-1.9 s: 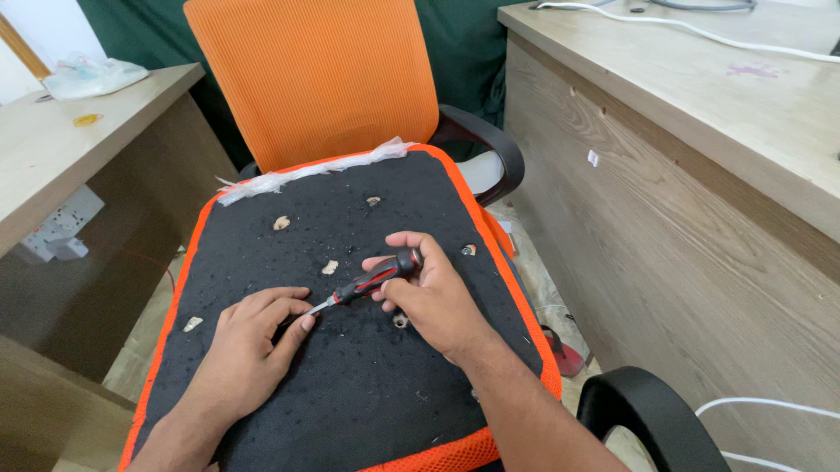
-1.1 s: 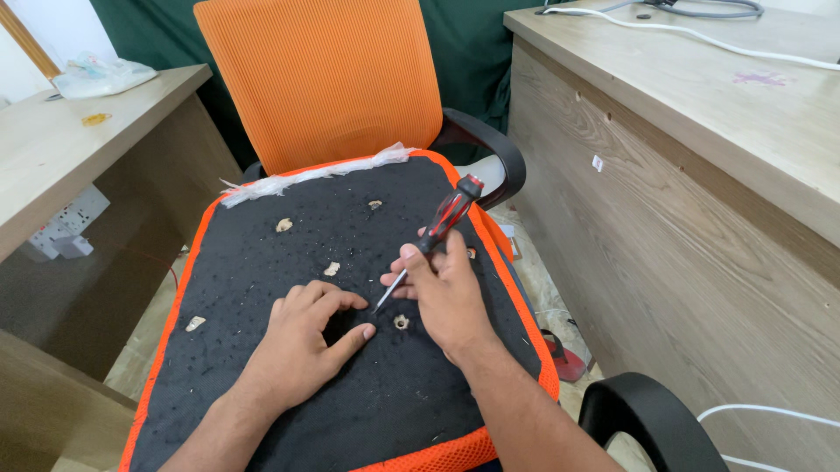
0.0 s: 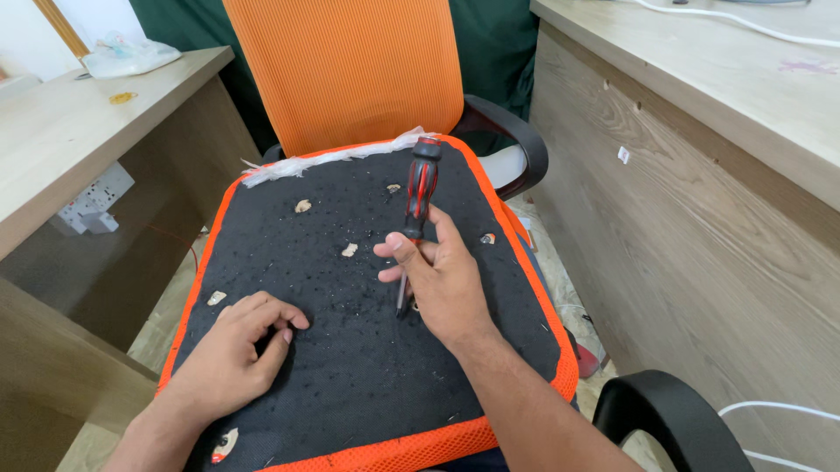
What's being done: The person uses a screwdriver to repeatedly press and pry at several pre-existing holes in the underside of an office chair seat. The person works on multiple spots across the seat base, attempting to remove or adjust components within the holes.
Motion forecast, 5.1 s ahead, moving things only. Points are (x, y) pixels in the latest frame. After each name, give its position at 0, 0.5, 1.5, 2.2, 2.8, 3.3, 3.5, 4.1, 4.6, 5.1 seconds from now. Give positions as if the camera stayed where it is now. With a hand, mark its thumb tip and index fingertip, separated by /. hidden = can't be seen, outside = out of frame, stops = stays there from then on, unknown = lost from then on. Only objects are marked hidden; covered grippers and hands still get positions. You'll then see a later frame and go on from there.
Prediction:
red and black screwdriver: (416, 220) (429, 224) (442, 231) (417, 230) (305, 239) (284, 246) (261, 244) (262, 248) (242, 258) (268, 243)
left hand: (287, 335)/(303, 325) (312, 310)/(322, 305) (348, 312)/(357, 302) (280, 345)/(272, 342) (307, 338)/(295, 329) (296, 338)/(289, 330) (293, 335)/(285, 331) (299, 335)/(273, 340) (291, 329)/(287, 327) (299, 334)/(284, 332)
right hand: (393, 236)/(413, 208) (406, 239)/(429, 210) (419, 247)/(440, 213) (410, 239)/(414, 207) (302, 271)/(308, 228) (276, 271)/(288, 225) (262, 278)/(264, 234) (276, 296)/(283, 269) (267, 301)/(262, 293) (276, 295)/(270, 287)

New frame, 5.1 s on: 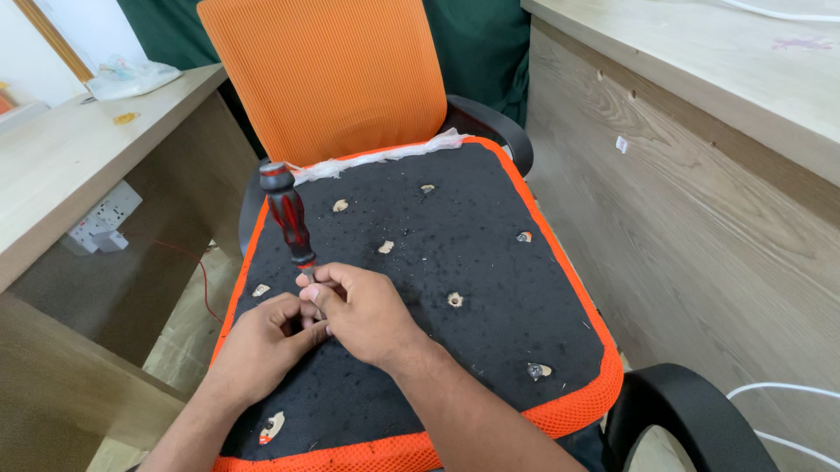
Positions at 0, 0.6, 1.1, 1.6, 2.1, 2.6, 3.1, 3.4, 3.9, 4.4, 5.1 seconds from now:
red and black screwdriver: (298, 241) (288, 248) (295, 249) (311, 250) (315, 245) (347, 251) (353, 247) (357, 241) (369, 236) (363, 235) (375, 239)
right hand: (308, 291)/(301, 284) (301, 304)/(298, 291) (308, 301)/(298, 294) (309, 305)/(304, 293) (316, 301)/(307, 288) (328, 299)/(319, 284) (332, 293)/(325, 279) (333, 284)/(328, 276) (343, 273)/(338, 273) (347, 283)/(341, 284) (353, 269)/(357, 285)

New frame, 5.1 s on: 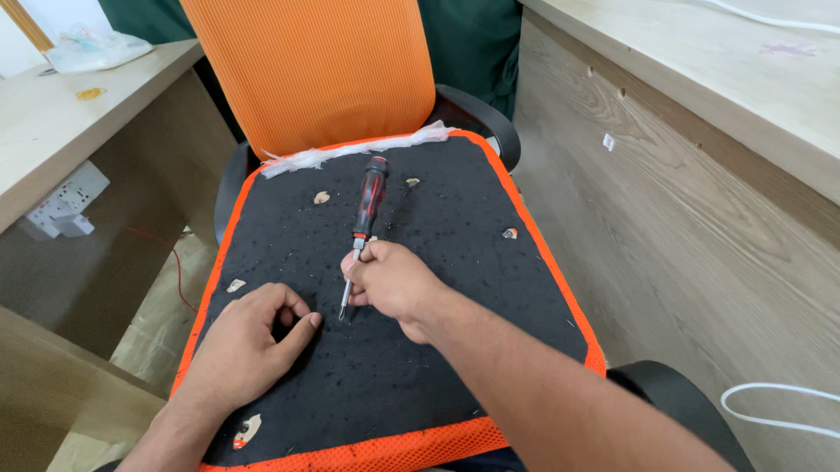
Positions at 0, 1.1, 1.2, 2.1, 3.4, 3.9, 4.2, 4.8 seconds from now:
red and black screwdriver: (364, 228) (344, 229) (347, 228) (320, 220) (306, 236) (273, 248) (285, 235) (298, 232)
right hand: (340, 259)/(343, 275) (333, 275)/(329, 272) (333, 276)/(328, 274) (309, 266)/(312, 258) (302, 282)/(293, 271) (297, 301)/(287, 289) (293, 299)/(285, 280) (303, 291)/(300, 288)

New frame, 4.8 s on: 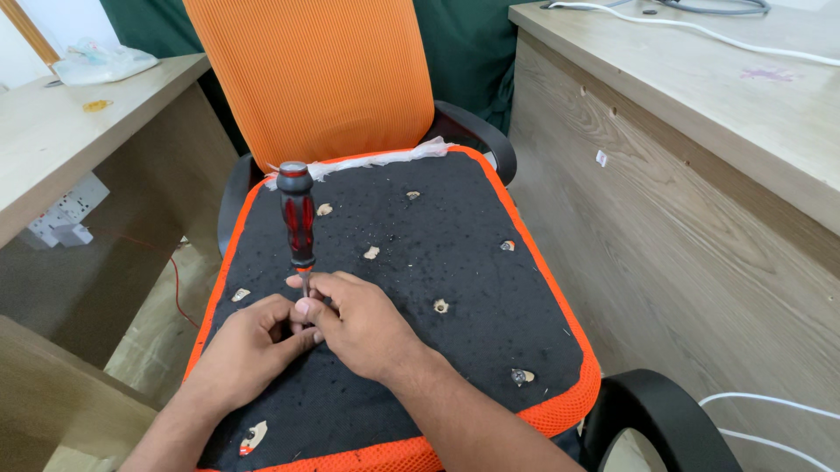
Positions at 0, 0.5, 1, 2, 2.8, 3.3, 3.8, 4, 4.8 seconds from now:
red and black screwdriver: (302, 245) (309, 240) (311, 239) (312, 245) (349, 271) (378, 247) (387, 240) (380, 248) (379, 248)
left hand: (322, 335)/(303, 332) (320, 331)/(294, 333) (308, 335)/(302, 333) (314, 337)/(309, 329) (316, 329)/(316, 324) (338, 316)/(303, 329) (333, 297)/(308, 316) (330, 308)/(304, 325) (323, 333)/(329, 322)
right hand: (305, 303)/(302, 299) (304, 306)/(299, 281) (304, 306)/(314, 277) (300, 308)/(297, 287) (318, 307)/(307, 291) (346, 243)/(342, 264) (352, 242)/(355, 258) (346, 250)/(351, 264) (343, 255)/(355, 259)

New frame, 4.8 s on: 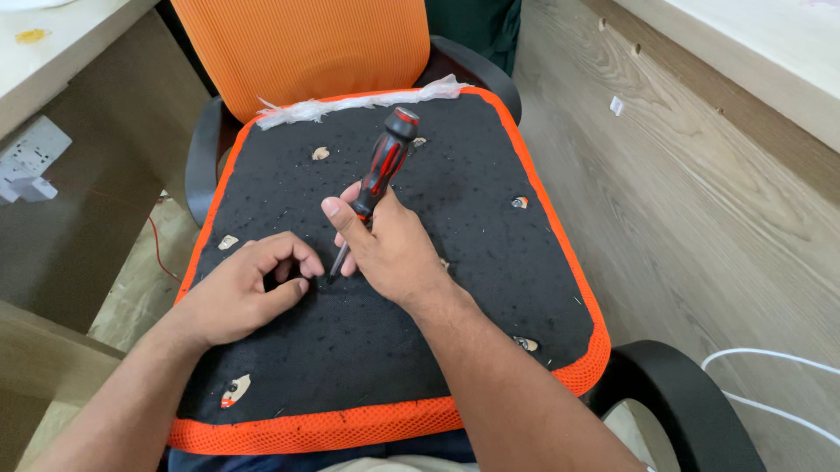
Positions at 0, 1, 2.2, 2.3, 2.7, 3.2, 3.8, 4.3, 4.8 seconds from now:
left hand: (312, 287)/(318, 276) (314, 287)/(316, 279) (318, 284)/(310, 276) (316, 289)/(319, 272) (315, 293)/(316, 280) (318, 284)/(298, 284) (316, 275)/(312, 261) (320, 287)/(310, 285) (310, 274)/(312, 269)

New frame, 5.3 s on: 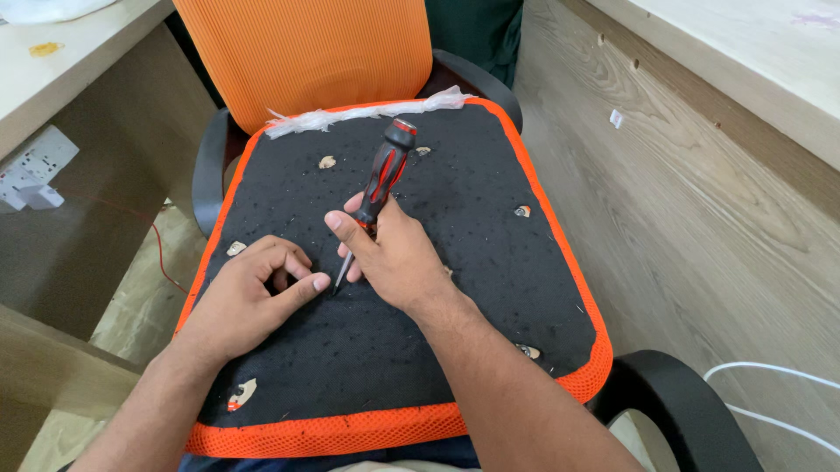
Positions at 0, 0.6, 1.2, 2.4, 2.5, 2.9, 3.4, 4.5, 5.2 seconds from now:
red and black screwdriver: (371, 205) (376, 203) (373, 205) (468, 182) (477, 181) (469, 176) (484, 173) (509, 164) (500, 161)
left hand: (323, 285)/(306, 285) (312, 284)/(318, 274) (309, 285)/(306, 267) (392, 286)/(399, 258) (382, 282)/(382, 251) (391, 277)/(393, 268) (430, 272)/(430, 260) (441, 279)/(430, 266) (435, 272)/(424, 259)
right hand: (333, 215)/(350, 214) (336, 213)/(355, 214) (333, 215)/(353, 215) (456, 180)/(456, 185) (465, 184)/(466, 181) (453, 190)/(463, 178) (467, 186)/(477, 175) (483, 178)/(495, 167) (477, 173)/(485, 163)

